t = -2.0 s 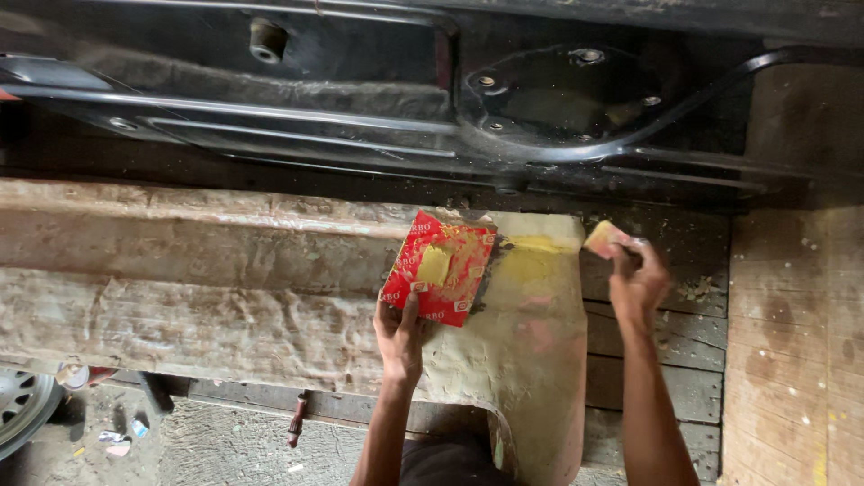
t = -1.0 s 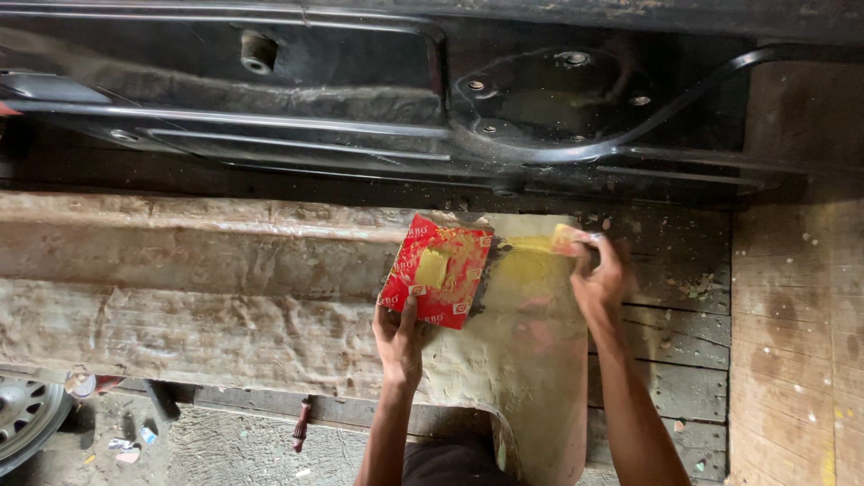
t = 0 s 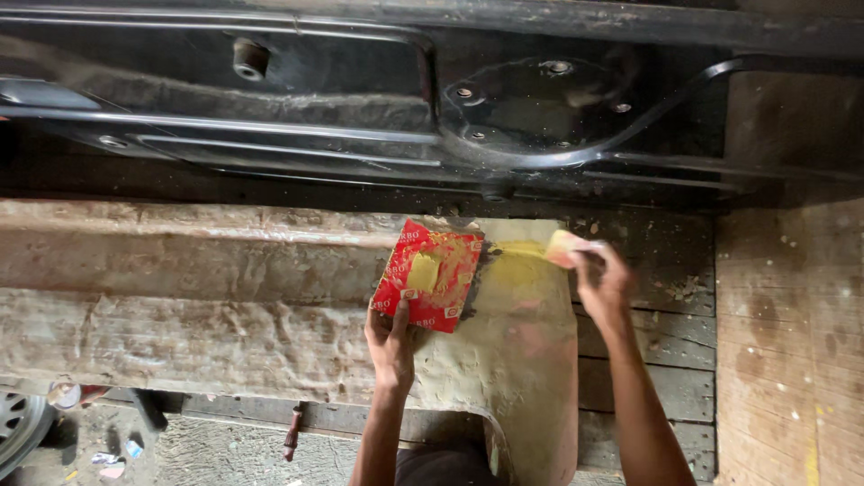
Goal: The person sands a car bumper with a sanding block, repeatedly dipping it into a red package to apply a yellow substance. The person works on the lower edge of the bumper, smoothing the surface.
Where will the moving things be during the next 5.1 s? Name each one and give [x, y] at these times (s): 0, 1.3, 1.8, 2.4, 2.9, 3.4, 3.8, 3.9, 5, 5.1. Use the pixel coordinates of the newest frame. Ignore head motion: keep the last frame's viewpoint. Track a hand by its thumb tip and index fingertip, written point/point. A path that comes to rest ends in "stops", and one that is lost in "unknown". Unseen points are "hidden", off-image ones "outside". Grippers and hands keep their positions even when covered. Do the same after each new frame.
small pink and yellow spreader: [566, 250] [584, 244] [551, 247] [546, 248] [582, 246] [588, 248] [600, 243] [597, 249] [593, 253] [552, 252]
right hand: [575, 248]/[578, 242] [587, 247]/[595, 245] [557, 247]/[565, 240] [554, 249]/[560, 244] [589, 247]/[595, 242] [595, 245]/[599, 239] [606, 237]/[610, 236] [603, 241]/[607, 240] [598, 259]/[605, 250] [561, 258]/[568, 252]

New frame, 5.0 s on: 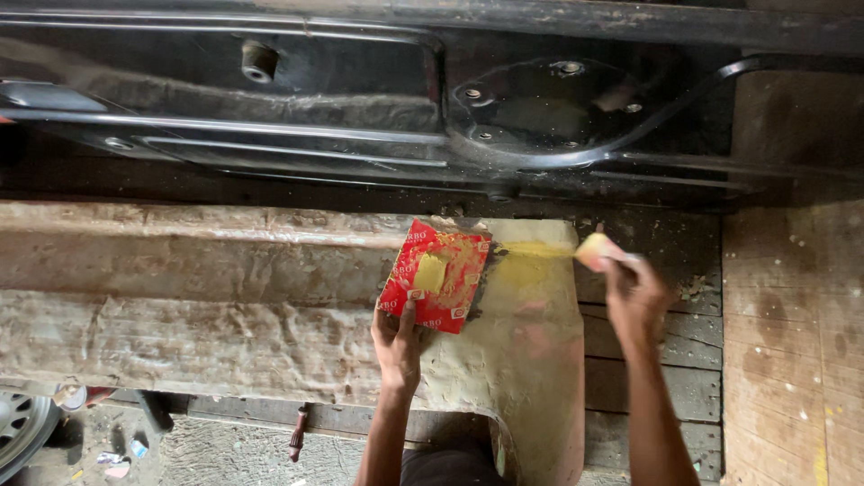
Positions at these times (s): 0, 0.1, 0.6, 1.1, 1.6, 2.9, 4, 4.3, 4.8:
red cardboard palette with yellow putty: [436, 277] [436, 277] [437, 276] [437, 276] [440, 275] [443, 275] [432, 269] [455, 271] [461, 290]
small pink and yellow spreader: [598, 252] [557, 251] [592, 248] [617, 246] [613, 247] [592, 243] [585, 246] [588, 287] [520, 302]
right hand: [603, 258]/[610, 250] [566, 258]/[573, 251] [599, 252]/[604, 246] [624, 247]/[628, 244] [620, 247]/[622, 246] [597, 252]/[603, 249] [590, 254]/[597, 246] [606, 291]/[606, 282] [534, 302]/[536, 295]

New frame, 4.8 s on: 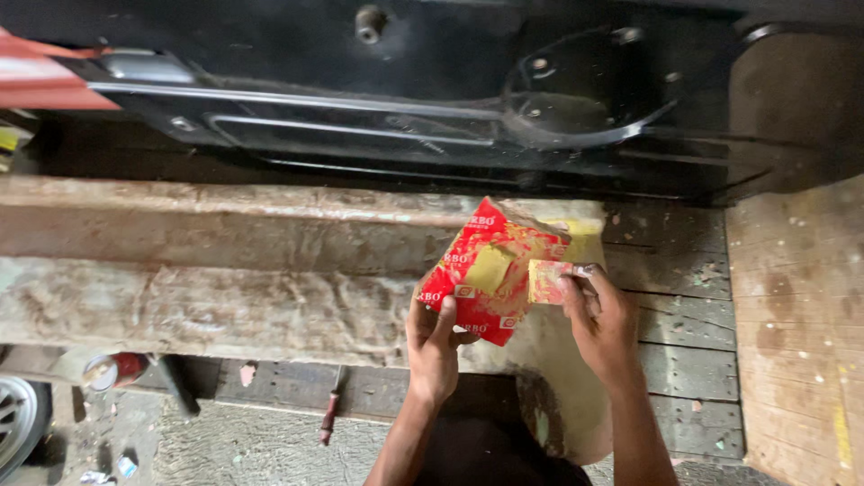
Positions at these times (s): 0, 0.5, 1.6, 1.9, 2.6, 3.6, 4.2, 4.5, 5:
red cardboard palette with yellow putty: [493, 271] [492, 275] [501, 270] [490, 272] [488, 274] [454, 257] stops
small pink and yellow spreader: [549, 282] [513, 298] [506, 270] [491, 264] [485, 308] [569, 255] [553, 255] stops
left hand: [448, 297]/[445, 272] [441, 296]/[442, 265] [461, 297]/[466, 269] [456, 287]/[465, 264] [448, 281]/[454, 256] [408, 273]/[412, 253] stops
right hand: [563, 281]/[564, 275] [523, 301]/[527, 292] [513, 281]/[514, 275] [498, 275]/[495, 266] [493, 311]/[485, 300] [592, 260]/[578, 254] [558, 257]/[559, 235] [553, 249]/[558, 237] [555, 241]/[564, 236]

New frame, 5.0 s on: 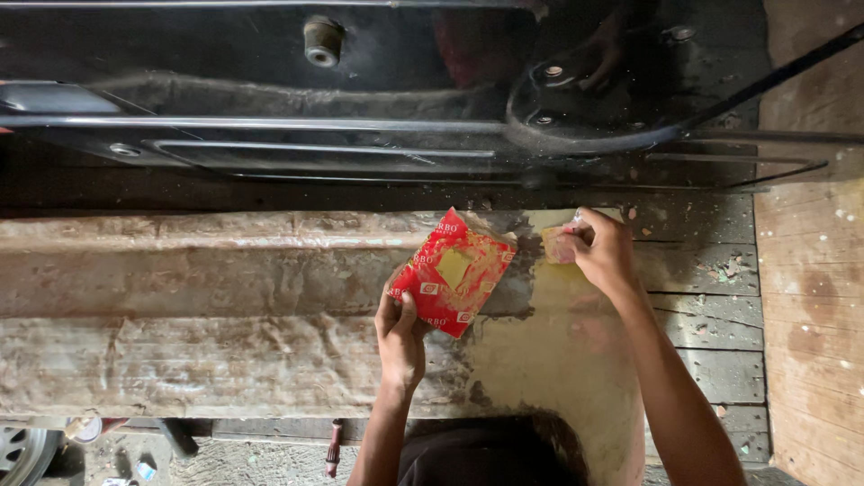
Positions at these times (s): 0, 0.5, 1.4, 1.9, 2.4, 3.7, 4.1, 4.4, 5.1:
small pink and yellow spreader: [560, 244] [570, 225] [583, 243] [582, 246] [561, 266] [580, 266] [583, 244] [550, 235] [553, 244]
right hand: [563, 233]/[571, 227] [572, 222]/[583, 215] [595, 240]/[603, 228] [595, 240]/[599, 227] [566, 259]/[570, 247] [588, 258]/[590, 252] [593, 252]/[601, 239] [554, 236]/[567, 231] [560, 245]/[574, 239]

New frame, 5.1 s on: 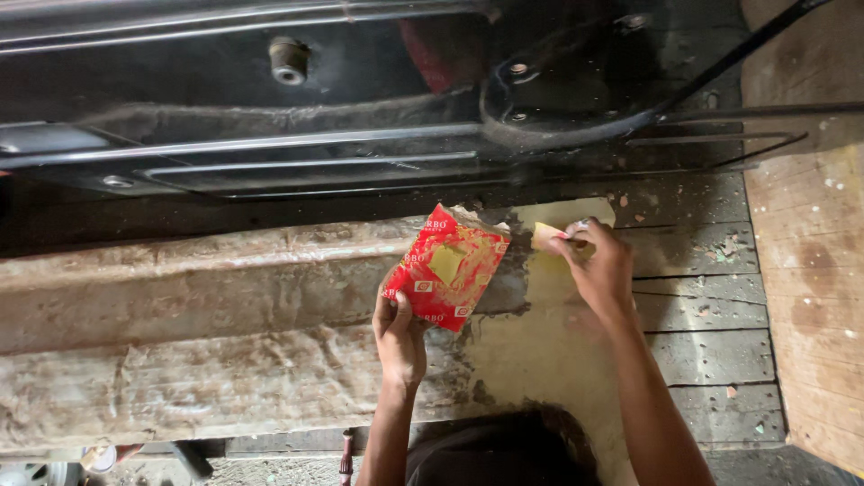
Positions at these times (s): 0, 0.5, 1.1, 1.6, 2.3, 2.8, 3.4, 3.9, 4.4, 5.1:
small pink and yellow spreader: [549, 239] [585, 231] [579, 229] [553, 226] [553, 231] [561, 231] [562, 231] [602, 227] [594, 226] [621, 264]
right hand: [556, 239]/[570, 232] [589, 235]/[602, 228] [591, 230]/[600, 228] [565, 225]/[572, 221] [556, 234]/[572, 228] [571, 236]/[579, 230] [569, 234]/[581, 227] [612, 229]/[620, 222] [606, 218]/[611, 214] [624, 275]/[603, 251]

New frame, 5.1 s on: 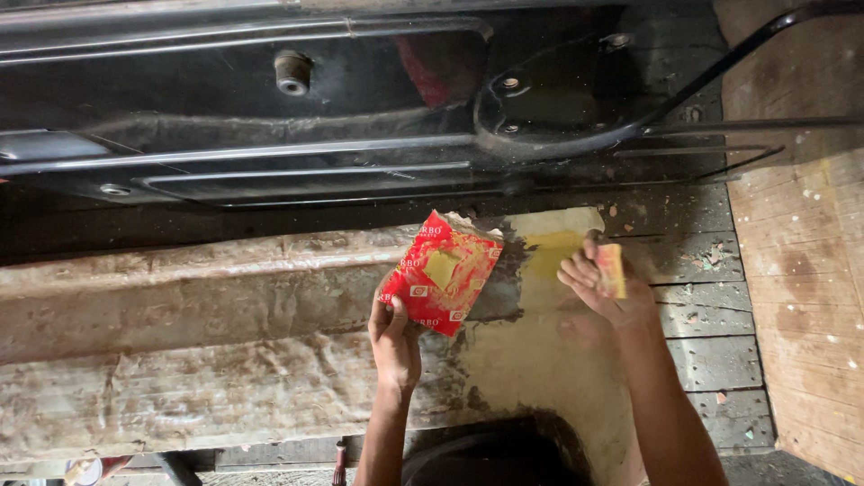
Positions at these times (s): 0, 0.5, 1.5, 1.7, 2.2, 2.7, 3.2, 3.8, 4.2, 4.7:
small pink and yellow spreader: [612, 271] [542, 253] [556, 229] [537, 238] [565, 247] [563, 242] [560, 238] [551, 239] [550, 234] [626, 248]
right hand: [615, 282]/[594, 259] [549, 242]/[551, 237] [570, 227]/[573, 222] [548, 235]/[552, 236] [574, 246]/[581, 245] [566, 241]/[576, 243] [568, 234]/[575, 232] [563, 234]/[563, 230] [559, 224]/[558, 219] [639, 246]/[644, 237]

